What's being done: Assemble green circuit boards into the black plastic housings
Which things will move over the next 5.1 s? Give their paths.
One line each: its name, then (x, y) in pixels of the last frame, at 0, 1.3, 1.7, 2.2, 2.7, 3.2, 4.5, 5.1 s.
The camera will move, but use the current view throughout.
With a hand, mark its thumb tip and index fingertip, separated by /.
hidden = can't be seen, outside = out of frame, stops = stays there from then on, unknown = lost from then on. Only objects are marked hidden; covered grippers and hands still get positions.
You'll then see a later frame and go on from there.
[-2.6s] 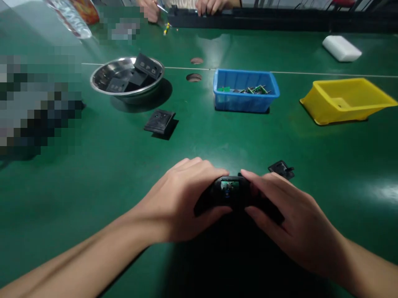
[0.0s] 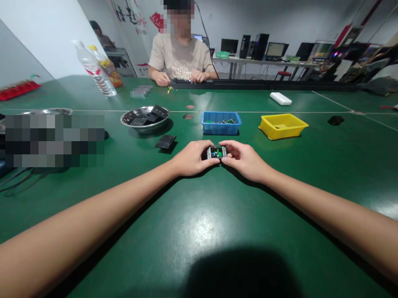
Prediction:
black plastic housing: (216, 153) (216, 152) (217, 152) (217, 153) (218, 152) (220, 154) (226, 148) (222, 156)
left hand: (220, 161)/(215, 154) (219, 161)/(214, 151) (219, 162)/(214, 151) (220, 162)/(216, 148) (221, 163)/(215, 147) (223, 165)/(219, 148) (223, 167)/(222, 155) (225, 172)/(223, 142)
right hand: (222, 161)/(217, 146) (223, 160)/(218, 147) (223, 160)/(218, 147) (223, 160)/(218, 147) (225, 162)/(219, 146) (224, 156)/(222, 148) (230, 148)/(222, 146) (227, 152)/(222, 148)

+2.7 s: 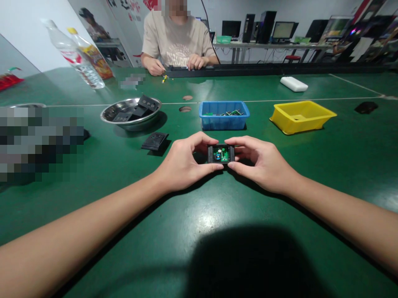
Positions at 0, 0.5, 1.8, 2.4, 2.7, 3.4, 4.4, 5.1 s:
black plastic housing: (221, 154) (224, 157) (231, 148) (227, 160) (225, 162) (224, 158) (223, 159) (221, 161)
green circuit board: (221, 155) (225, 158) (220, 162) (226, 162) (225, 162) (224, 160) (223, 160) (221, 162)
left hand: (226, 169)/(217, 147) (228, 172)/(222, 148) (228, 173)/(226, 156) (231, 181)/(227, 141) (228, 174)/(226, 154) (227, 170)/(223, 151) (227, 170)/(224, 154) (226, 175)/(220, 154)
right hand: (230, 166)/(223, 145) (230, 159)/(226, 149) (236, 148)/(226, 146) (233, 155)/(226, 149) (233, 158)/(225, 154) (229, 172)/(221, 150) (229, 172)/(222, 155) (231, 174)/(222, 155)

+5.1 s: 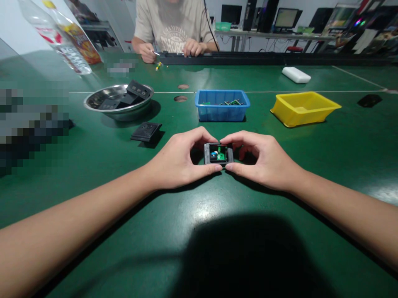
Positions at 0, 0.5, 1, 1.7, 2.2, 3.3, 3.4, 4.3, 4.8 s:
black plastic housing: (218, 154) (220, 151) (219, 152) (220, 152) (220, 154) (219, 154) (219, 154) (214, 146) (212, 144)
green circuit board: (218, 155) (220, 153) (219, 153) (220, 153) (220, 155) (219, 155) (219, 155) (213, 146) (211, 145)
black plastic cover plate: hidden hidden hidden hidden hidden hidden hidden (251, 150) (220, 217)
left hand: (224, 169)/(218, 147) (222, 165)/(219, 146) (223, 166)/(218, 145) (224, 165)/(217, 151) (225, 167)/(217, 153) (222, 164)/(218, 150) (222, 164)/(218, 151) (215, 154)/(210, 144) (214, 151)/(210, 141)
right hand: (228, 167)/(219, 147) (227, 164)/(221, 145) (226, 165)/(220, 142) (225, 165)/(218, 145) (226, 168)/(217, 149) (225, 162)/(218, 147) (225, 162)/(219, 148) (253, 157)/(256, 152) (217, 223)/(207, 211)

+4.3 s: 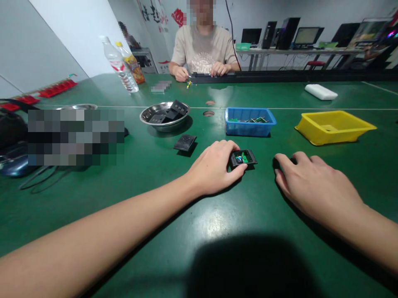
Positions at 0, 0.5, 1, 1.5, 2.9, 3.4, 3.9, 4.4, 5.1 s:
black plastic housing: (243, 158) (241, 156) (241, 156) (242, 156) (248, 163) stops
black plastic cover plate: (277, 165) (250, 226) (247, 196) (255, 169) (262, 176) (254, 159) (253, 159) (254, 161) (275, 148)
left hand: (244, 166)/(238, 156) (244, 162)/(238, 153) (245, 163)/(239, 153) (243, 163)/(242, 150) (254, 177)/(255, 168) (248, 161)/(241, 163) (247, 161)/(241, 163) (248, 162)/(242, 165) (246, 171)/(243, 159)
right hand: (279, 171)/(281, 167) (248, 231)/(238, 218) (255, 191)/(246, 188) (258, 168)/(263, 164) (259, 174)/(262, 173) (275, 206)/(271, 197) unknown

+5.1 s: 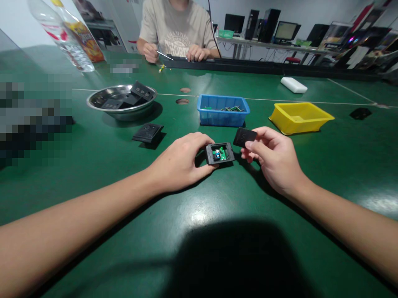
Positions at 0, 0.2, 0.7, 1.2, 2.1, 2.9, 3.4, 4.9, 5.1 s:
black plastic housing: (220, 154) (219, 153) (219, 161) (220, 163) (221, 160) stops
green circuit board: (220, 154) (219, 153) (219, 161) (219, 163) (217, 159) (215, 158) (218, 158) hidden hidden
black plastic cover plate: (245, 138) (244, 140) (236, 148) (238, 153) (228, 159) (227, 159) (231, 149) (223, 157) (223, 157)
left hand: (217, 164)/(215, 151) (214, 161)/(216, 148) (214, 170)/(216, 159) (213, 174)/(217, 160) (214, 169)/(219, 155) stops
right hand: (243, 144)/(248, 142) (244, 146)/(247, 145) (238, 152)/(241, 143) (243, 153)/(232, 137) (233, 158)/(232, 154) (232, 172)/(222, 153) (229, 161)/(229, 143) (228, 169)/(225, 155) (228, 170)/(225, 156)

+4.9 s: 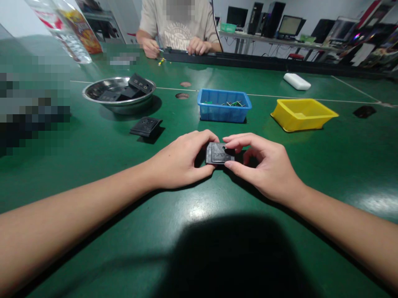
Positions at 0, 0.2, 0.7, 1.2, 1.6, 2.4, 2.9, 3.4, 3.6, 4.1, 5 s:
black plastic housing: (220, 155) (220, 154) (220, 155) (222, 155) (222, 156) (221, 154) (222, 158) (222, 156) (222, 157) (222, 158) (226, 159)
left hand: (214, 164)/(219, 150) (214, 164)/(219, 150) (216, 165)/(218, 150) (218, 166)/(218, 151) (217, 166)/(218, 151) (213, 163)/(219, 149) (217, 168)/(220, 149) (218, 158)/(221, 149) (218, 158)/(221, 151) (219, 158)/(221, 154) (220, 165)/(221, 159)
right hand: (228, 165)/(225, 150) (228, 165)/(226, 151) (229, 164)/(228, 154) (230, 165)/(227, 153) (230, 167)/(227, 154) (232, 153)/(226, 144) (229, 155)/(228, 150) (229, 159)/(229, 154) (229, 159)/(229, 155) (230, 160)/(229, 157) (228, 165)/(223, 152)

